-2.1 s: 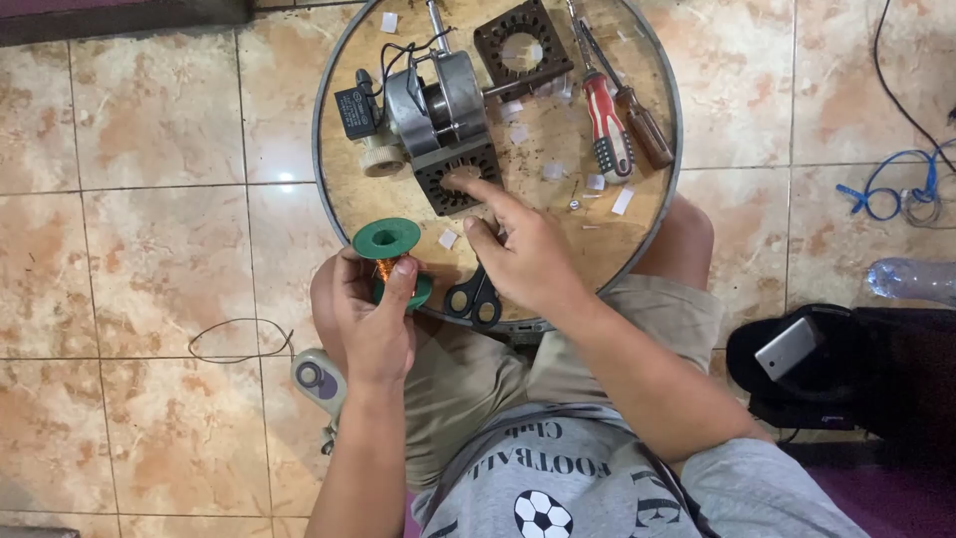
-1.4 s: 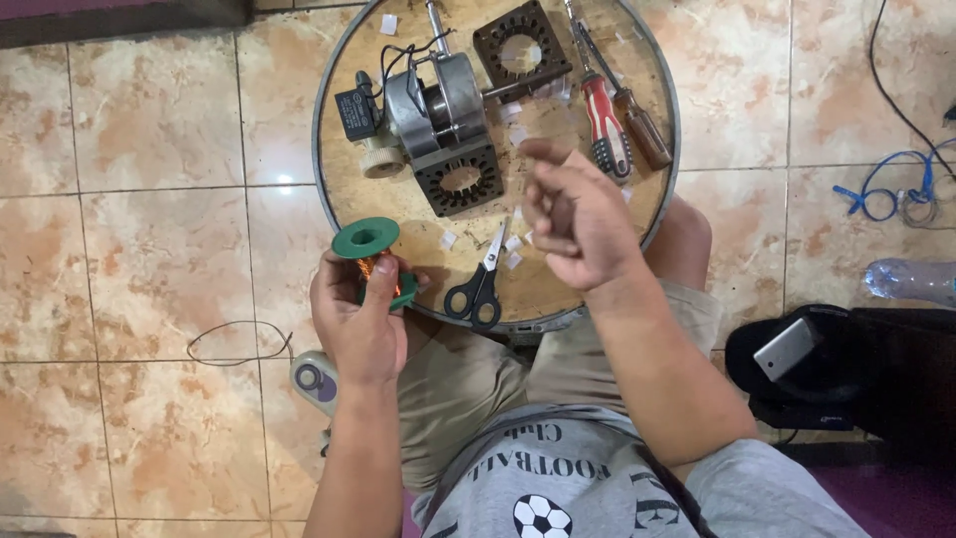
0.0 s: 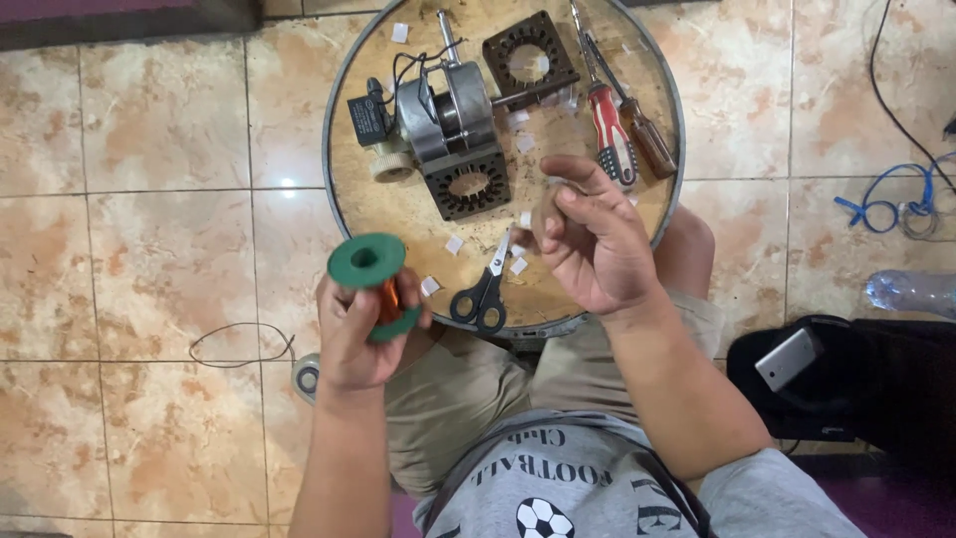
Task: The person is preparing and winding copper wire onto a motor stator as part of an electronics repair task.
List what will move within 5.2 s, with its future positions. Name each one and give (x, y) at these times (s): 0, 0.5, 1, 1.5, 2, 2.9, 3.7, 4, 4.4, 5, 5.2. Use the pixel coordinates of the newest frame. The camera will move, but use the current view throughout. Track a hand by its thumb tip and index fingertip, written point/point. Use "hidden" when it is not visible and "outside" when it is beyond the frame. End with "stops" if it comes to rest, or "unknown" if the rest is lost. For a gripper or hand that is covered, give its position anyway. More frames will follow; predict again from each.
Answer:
green spool of copper wire: (378, 285) (401, 195) (429, 278) (441, 266) (401, 270) (427, 257) (444, 264) (442, 262) (431, 268) stops
left hand: (368, 295)/(382, 261) (428, 199)/(407, 172) (455, 303)/(423, 270) (462, 284)/(449, 265) (422, 262)/(383, 273) (449, 255)/(417, 243) (466, 266)/(432, 241) (462, 264)/(429, 244) (453, 270)/(416, 250) (448, 267)/(417, 253) (454, 274)/(416, 255)
right hand: (559, 195)/(545, 157) (531, 145)/(520, 118) (506, 211)/(494, 194) (472, 198)/(457, 177) (474, 211)/(471, 196) (470, 210)/(453, 200) (461, 201)/(462, 187) (476, 202)/(456, 188) (497, 189)/(489, 168) (474, 213)/(457, 190) (470, 212)/(464, 185)

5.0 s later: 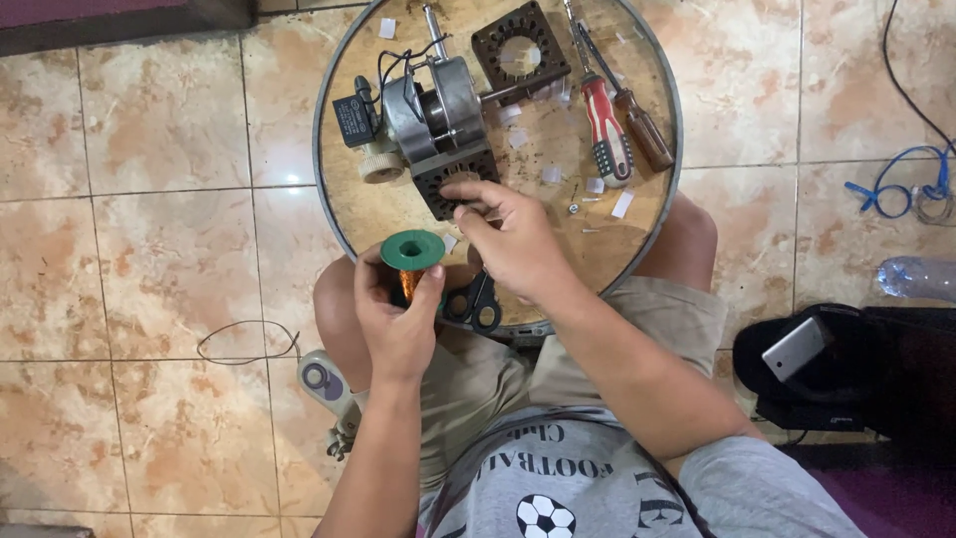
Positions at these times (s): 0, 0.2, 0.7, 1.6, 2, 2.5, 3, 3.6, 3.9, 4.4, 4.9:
green spool of copper wire: (412, 266) (414, 268) (392, 261) (380, 263) (380, 266) (365, 262) (356, 264) (422, 352) (357, 204) (455, 320) (382, 241)
left hand: (439, 267)/(408, 253) (445, 274)/(406, 255) (422, 254)/(391, 253) (410, 257)/(383, 255) (409, 255)/(382, 256) (391, 251)/(360, 251) (382, 250)/(349, 251) (432, 396)/(442, 336) (372, 218)/(358, 182) (468, 340)/(460, 306) (411, 240)/(366, 266)
right hand: (464, 212)/(447, 188) (461, 211)/(455, 183) (479, 206)/(459, 190) (491, 204)/(470, 191) (472, 223)/(456, 182) (494, 209)/(472, 189) (466, 229)/(458, 182) (522, 151)/(507, 131) (514, 160)/(495, 137) (486, 188)/(475, 170) (461, 218)/(457, 199)

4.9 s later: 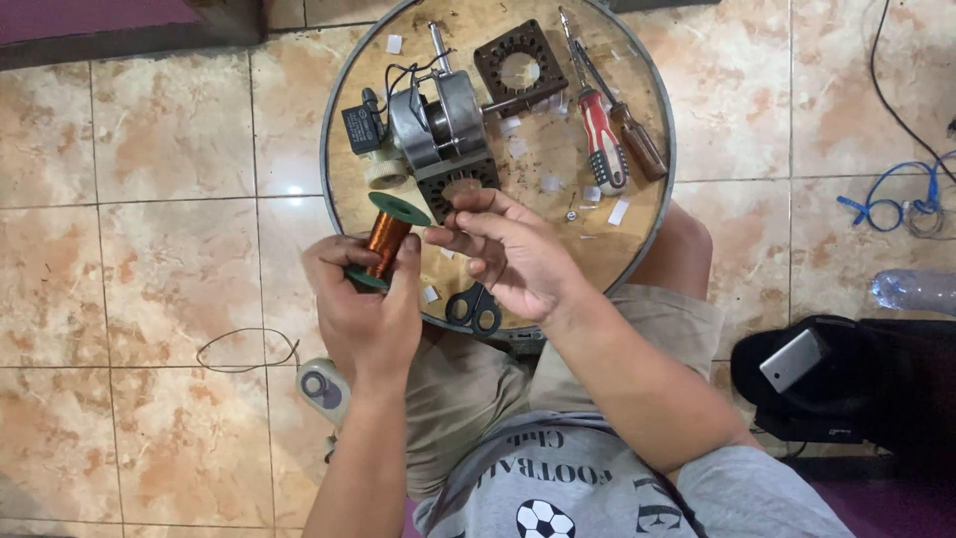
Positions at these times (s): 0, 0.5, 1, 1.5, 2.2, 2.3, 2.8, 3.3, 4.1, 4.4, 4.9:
green spool of copper wire: (385, 241) (425, 255) (427, 255) (414, 261) (418, 257) (422, 259) (417, 255) (412, 259) (406, 265) (387, 262) (390, 264)
left hand: (414, 240)/(370, 265) (428, 261)/(420, 237) (446, 260)/(422, 236) (440, 260)/(413, 244) (439, 255)/(417, 239) (444, 256)/(419, 240) (440, 254)/(413, 235) (441, 262)/(407, 241) (429, 260)/(406, 246) (405, 258)/(383, 244) (409, 260)/(392, 251)
right hand: (462, 220)/(458, 202) (461, 214)/(443, 201) (460, 220)/(452, 220) (459, 219)/(449, 194) (461, 207)/(444, 198) (460, 211)/(447, 200) (491, 193)/(501, 178) (463, 209)/(463, 195) (471, 205)/(456, 192) (497, 194)/(487, 172) (458, 218)/(449, 193)

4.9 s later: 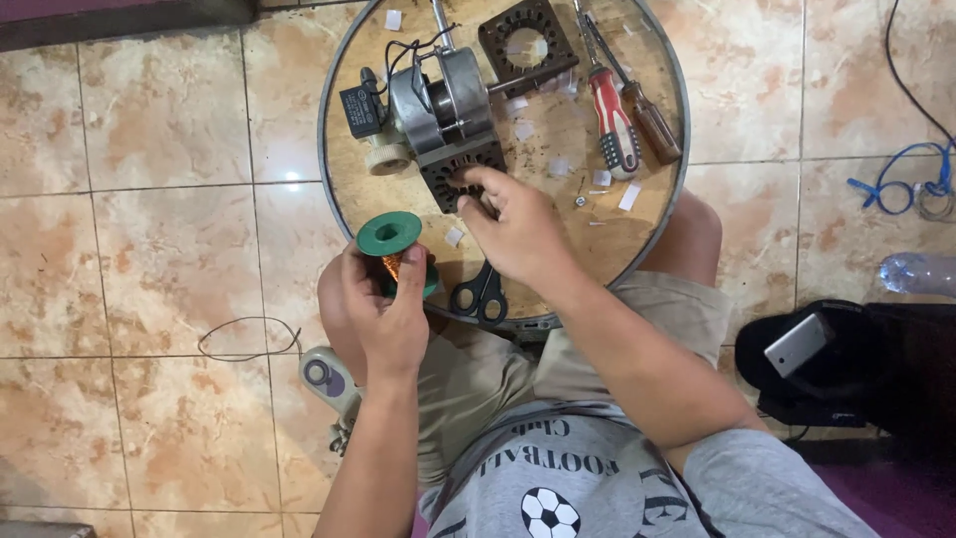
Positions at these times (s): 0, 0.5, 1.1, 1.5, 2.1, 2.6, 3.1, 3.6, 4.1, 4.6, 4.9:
green spool of copper wire: (394, 254) (383, 254) (385, 257) (357, 252) (358, 251) (360, 297) (351, 194) (438, 314) (385, 222) (426, 233) (428, 251)
left hand: (414, 250)/(396, 240) (400, 250)/(397, 251) (402, 249)/(392, 246) (372, 245)/(356, 238) (378, 246)/(359, 238) (336, 326)/(353, 256) (375, 196)/(342, 164) (459, 354)/(439, 299) (389, 235)/(385, 225) (433, 243)/(409, 215) (440, 263)/(420, 223)
right hand: (464, 205)/(455, 179) (502, 182)/(490, 160) (475, 200)/(459, 179) (499, 197)/(485, 168) (493, 208)/(474, 185) (521, 168)/(503, 145) (503, 183)/(489, 161) (492, 191)/(479, 172) (476, 196)/(471, 179) (474, 201)/(471, 186) (467, 197)/(462, 185)

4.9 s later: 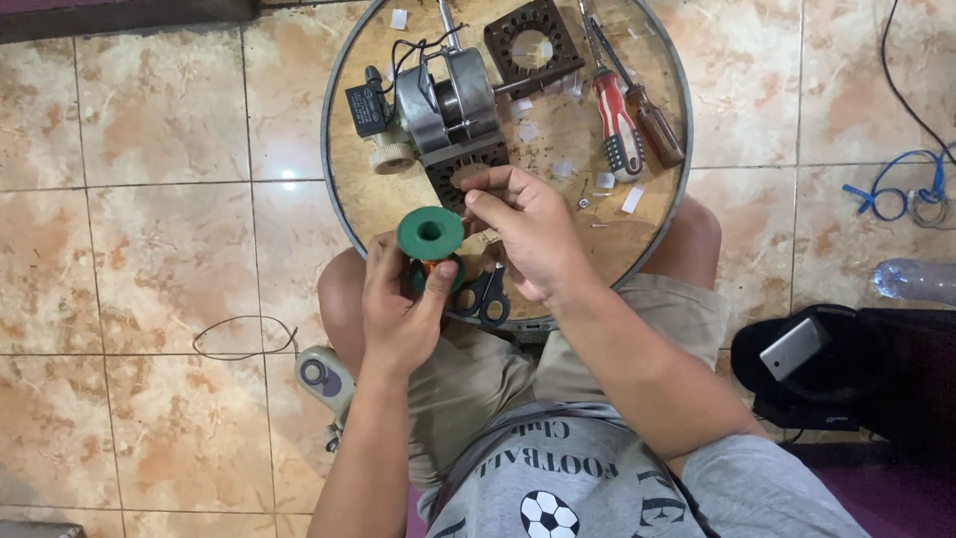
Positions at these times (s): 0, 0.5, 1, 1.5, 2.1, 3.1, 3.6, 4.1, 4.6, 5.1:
green spool of copper wire: (430, 250) (448, 253) (445, 262) (428, 256) (424, 223) (435, 234) (443, 236) (441, 240) (421, 236) (430, 243)
left hand: (442, 262)/(422, 221) (466, 261)/(447, 232) (457, 270)/(453, 248) (456, 256)/(435, 244) (450, 224)/(429, 189) (457, 233)/(431, 195) (465, 234)/(437, 195) (468, 239)/(441, 206) (449, 238)/(429, 224) (457, 241)/(440, 231)
right hand: (469, 197)/(464, 184) (474, 210)/(458, 183) (499, 191)/(501, 168) (485, 209)/(468, 191) (480, 202)/(468, 180) (487, 193)/(483, 183) (485, 191)/(479, 174) (482, 190)/(472, 190) (510, 219)/(488, 171) (487, 201)/(469, 180)

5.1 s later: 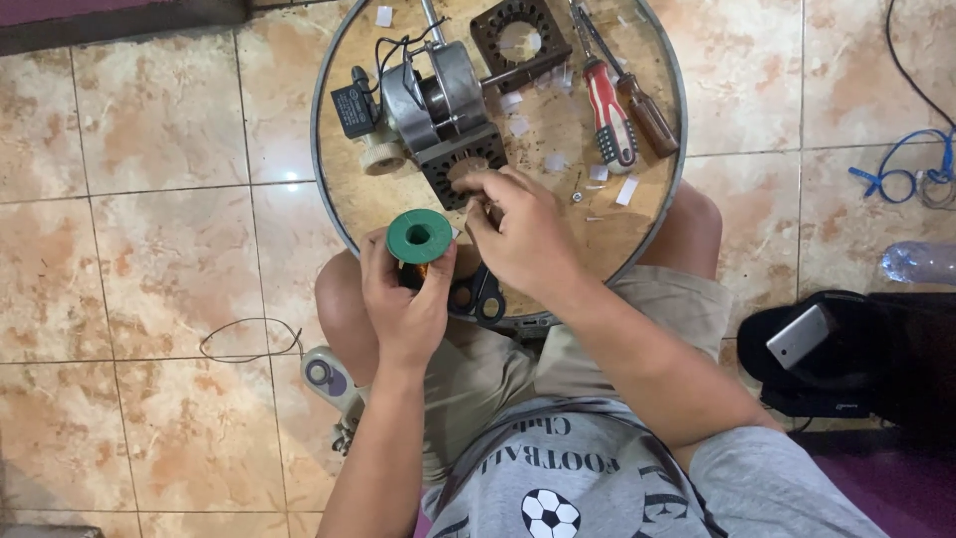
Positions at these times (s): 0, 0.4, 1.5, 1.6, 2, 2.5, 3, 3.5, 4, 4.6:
green spool of copper wire: (418, 247) (415, 247) (425, 240) (426, 240) (428, 242) (414, 233) (419, 238) (392, 229) (387, 227) (386, 211)
dark square slotted stator core: (465, 170) (465, 170) (461, 173) (461, 173) (468, 174) (450, 167) (458, 173) (418, 151) stops
left hand: (445, 244)/(428, 235) (444, 244)/(424, 237) (448, 240)/(420, 199) (450, 241)/(419, 198) (451, 243)/(423, 199) (439, 232)/(399, 184) (444, 237)/(409, 189) (418, 227)/(391, 222) (405, 238)/(360, 209) (406, 207)/(371, 194)
right hand: (475, 202)/(456, 181) (475, 205)/(456, 177) (470, 200)/(464, 181) (469, 200)/(465, 179) (496, 183)/(498, 146) (485, 168)/(481, 131) (495, 172)/(492, 152) (442, 198)/(438, 175) (432, 186)/(434, 165) (442, 177)/(433, 167)

